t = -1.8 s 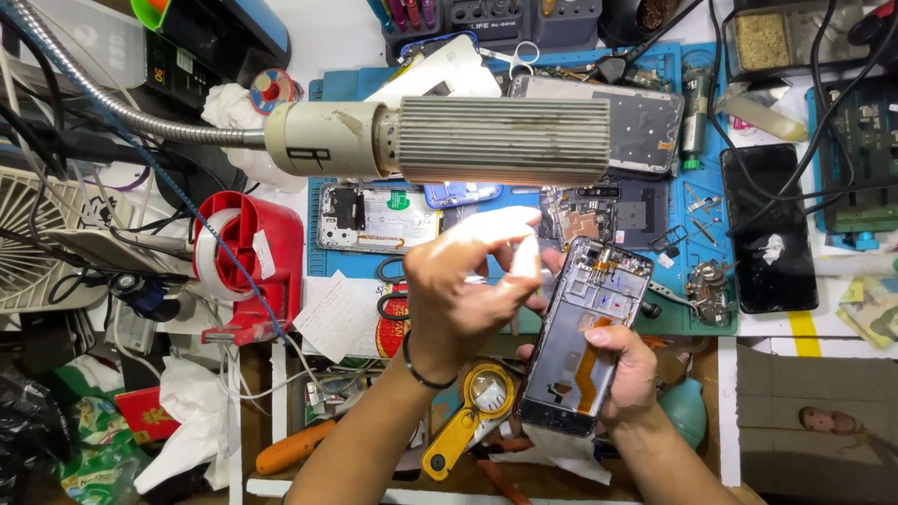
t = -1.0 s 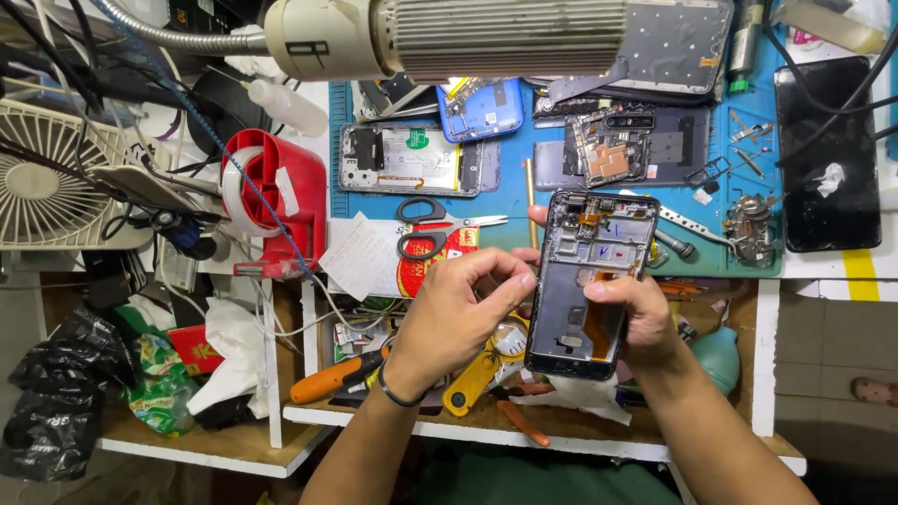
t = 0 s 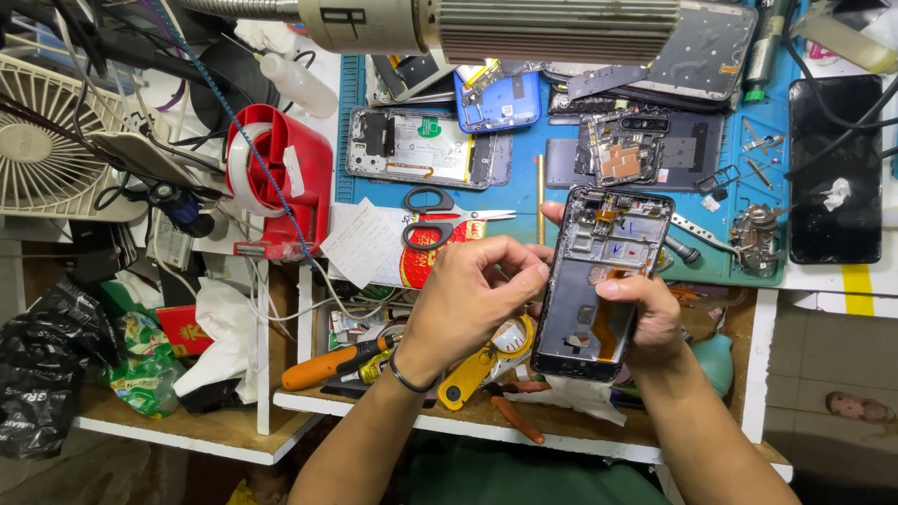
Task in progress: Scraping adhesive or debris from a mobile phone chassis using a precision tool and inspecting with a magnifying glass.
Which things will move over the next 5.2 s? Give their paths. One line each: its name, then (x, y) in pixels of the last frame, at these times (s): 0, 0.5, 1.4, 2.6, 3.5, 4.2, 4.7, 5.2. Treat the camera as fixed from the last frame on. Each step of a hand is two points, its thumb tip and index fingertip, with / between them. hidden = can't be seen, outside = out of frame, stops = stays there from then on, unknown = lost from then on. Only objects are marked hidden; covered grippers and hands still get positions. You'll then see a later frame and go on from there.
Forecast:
opened phone chassis with orange flex cable: (600, 283) (602, 282) (602, 281) (602, 280) (632, 293) (642, 297) (632, 286) (632, 287)
left hand: (544, 268)/(537, 291) (549, 271)/(544, 289) (552, 282)/(557, 258) (552, 274)/(556, 257) (598, 287)/(598, 290) (615, 300)/(622, 304) (581, 287)/(583, 296) (568, 283)/(567, 292)
right hand: (603, 288)/(550, 209) (603, 284)/(554, 207) (607, 284)/(566, 207) (609, 282)/(560, 203) (638, 281)/(604, 206) (649, 282)/(617, 212) (640, 287)/(600, 205) (636, 292)/(578, 208)

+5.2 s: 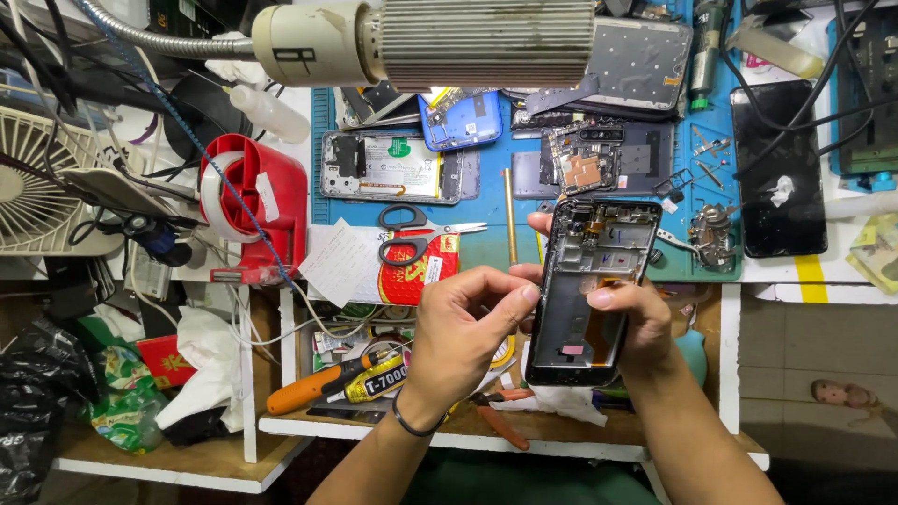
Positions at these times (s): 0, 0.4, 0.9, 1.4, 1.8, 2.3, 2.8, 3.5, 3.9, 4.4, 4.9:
opened phone chassis with orange flex cable: (592, 292) (585, 293) (581, 292) (573, 296) (575, 294) (572, 294) (572, 293) (576, 292) stops
left hand: (533, 291)/(533, 300) (528, 290)/(528, 308) (527, 289)/(528, 299) (519, 290)/(511, 311) (518, 290)/(524, 290) (517, 291)/(520, 299) (514, 295)/(522, 283) (524, 312)/(527, 278) (530, 309)/(529, 274) (519, 304)/(520, 273) (520, 301)/(523, 268)
right hand: (594, 296)/(539, 220) (588, 298)/(532, 222) (582, 294)/(527, 223) (573, 298)/(523, 224) (576, 298)/(529, 222) (568, 299)/(530, 222) (572, 298)/(532, 220) (579, 293)/(538, 216) stops

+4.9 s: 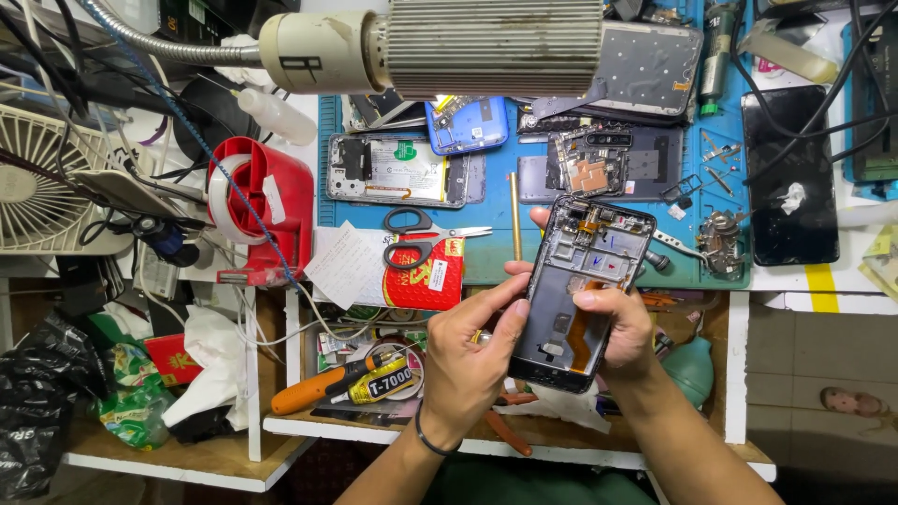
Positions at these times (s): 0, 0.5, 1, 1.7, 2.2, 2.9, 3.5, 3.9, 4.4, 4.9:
opened phone chassis with orange flex cable: (582, 293) (584, 309) (581, 320) (591, 303) (588, 309) (580, 323) (579, 304) (577, 302) (631, 267) (653, 257)
tiny thin dark strip: hidden hidden hidden (507, 241) (501, 256) (504, 279) hidden hidden hidden hidden
left hand: (523, 305)/(526, 273) (489, 302)/(495, 282) (535, 282)/(531, 275) (501, 263)/(502, 265) (478, 273)/(483, 267) (481, 281)/(496, 275) (479, 266)/(487, 254) (513, 279)/(523, 266) (426, 272)/(408, 314) (504, 271)/(496, 264)
right hand: (581, 296)/(547, 217) (587, 309)/(538, 232) (587, 328)/(527, 253) (596, 313)/(542, 222) (602, 311)/(538, 232) (595, 310)/(511, 260) (591, 317)/(534, 223) (587, 310)/(537, 218) (633, 281)/(614, 183) (651, 270)/(657, 173)

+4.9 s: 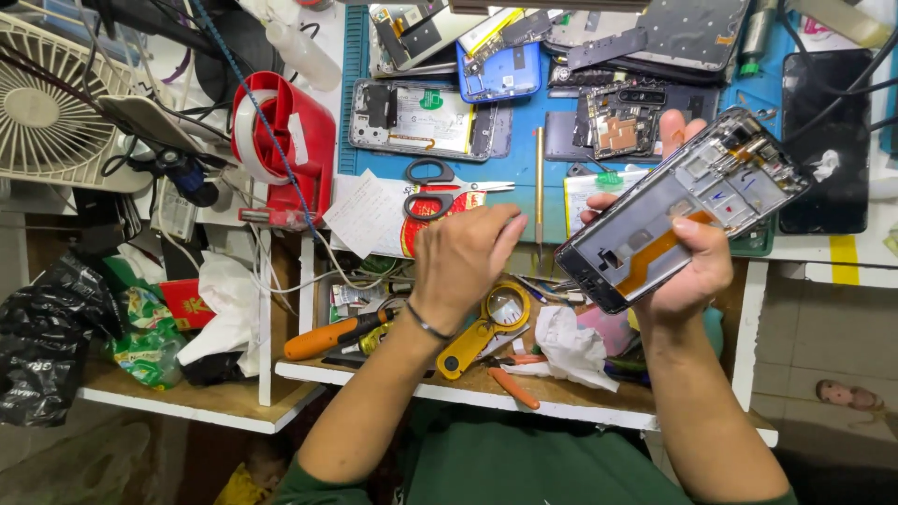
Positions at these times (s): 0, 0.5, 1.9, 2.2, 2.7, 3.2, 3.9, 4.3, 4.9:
opened phone chassis with orange flex cable: (683, 210) (654, 228) (608, 233) (603, 232) (601, 246) (605, 255) (586, 262) (592, 261) (594, 261)
gold-handled precision knife: (539, 192) (504, 160) (518, 226) (514, 223) (498, 225) (509, 234) (479, 234) (495, 262) (510, 266)
left hand: (527, 224)/(519, 218) (515, 192)/(505, 198) (555, 266)/(562, 261) (550, 271)/(557, 262) (537, 273)/(546, 262) (547, 278)/(553, 266) (530, 283)/(526, 264) (546, 281)/(542, 268) (551, 284)/(549, 268)
right hand: (682, 220)/(694, 126) (659, 233)/(655, 136) (594, 241)/(600, 176) (592, 244)/(600, 180) (586, 253)/(584, 187) (593, 267)/(586, 223) (589, 256)/(577, 187) (585, 260)/(572, 187) (585, 265)/(574, 189)

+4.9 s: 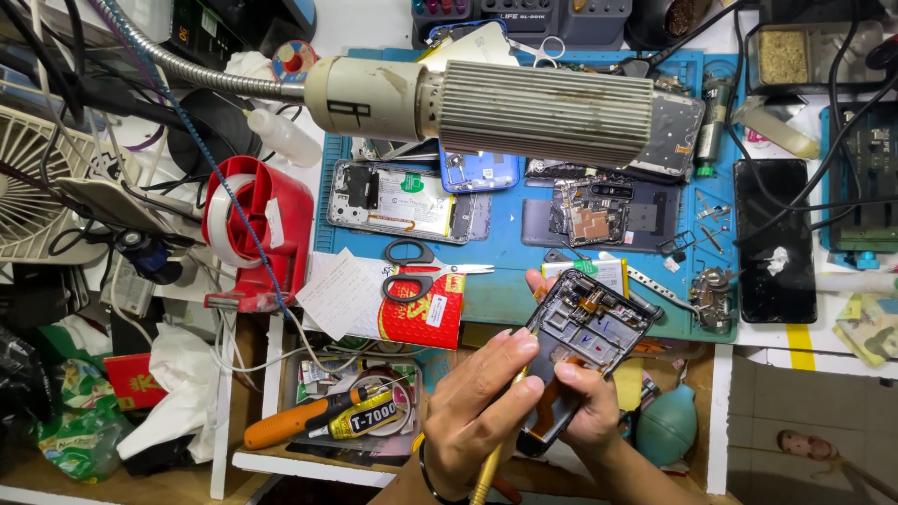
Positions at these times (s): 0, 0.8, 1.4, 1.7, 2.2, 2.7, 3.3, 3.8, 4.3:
opened phone chassis with orange flex cable: (575, 358) (561, 357) (557, 359) (553, 360) (560, 357) (612, 329) (641, 319) (634, 321) (581, 355)
gold-handled precision knife: (505, 421) (484, 354) (483, 341) (497, 335) (488, 340) (472, 306) (503, 311) (461, 301) (503, 314)
left hand: (537, 395)/(536, 382) (510, 350)/(520, 331) (502, 346)/(515, 341) (495, 348)/(508, 342) (497, 349)/(513, 338) (477, 314)/(475, 316) (489, 309)/(489, 304) (465, 301)/(470, 288) (531, 321)/(538, 331)
right hand: (567, 364)/(553, 281) (568, 352)/(543, 273) (560, 357)/(537, 279) (546, 362)/(527, 281) (556, 358)/(541, 278) (612, 336)/(600, 247) (645, 331)/(644, 237) (636, 331)/(633, 235) (579, 361)/(534, 268)

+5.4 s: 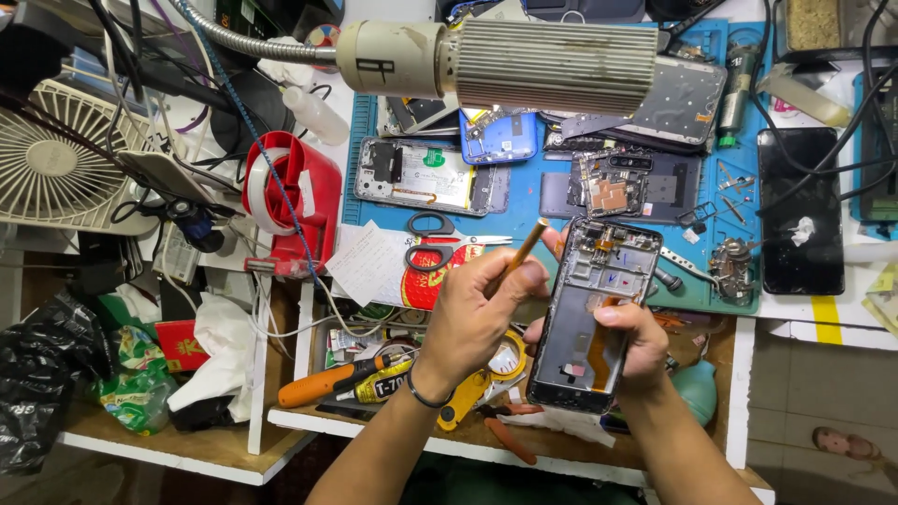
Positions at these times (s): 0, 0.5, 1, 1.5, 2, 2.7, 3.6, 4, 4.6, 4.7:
gold-handled precision knife: (512, 264) (475, 359) (490, 349) (491, 362) (513, 374) (451, 343) (498, 349) (514, 358) stops
left hand: (540, 262)/(548, 276) (510, 353)/(506, 335) (506, 356)/(523, 329) (517, 367)/(523, 335) (536, 376)/(548, 348) (482, 338)/(487, 318) (526, 338)/(535, 313) (532, 348)/(543, 329) stops
right hand: (598, 326)/(551, 239) (613, 307)/(592, 228) (609, 311)/(589, 229) (607, 310)/(584, 226) (606, 315)/(596, 236) (601, 312)/(575, 229) (595, 307)/(585, 243) (598, 318)/(567, 318) (596, 315)/(572, 307) (597, 314)/(582, 287)

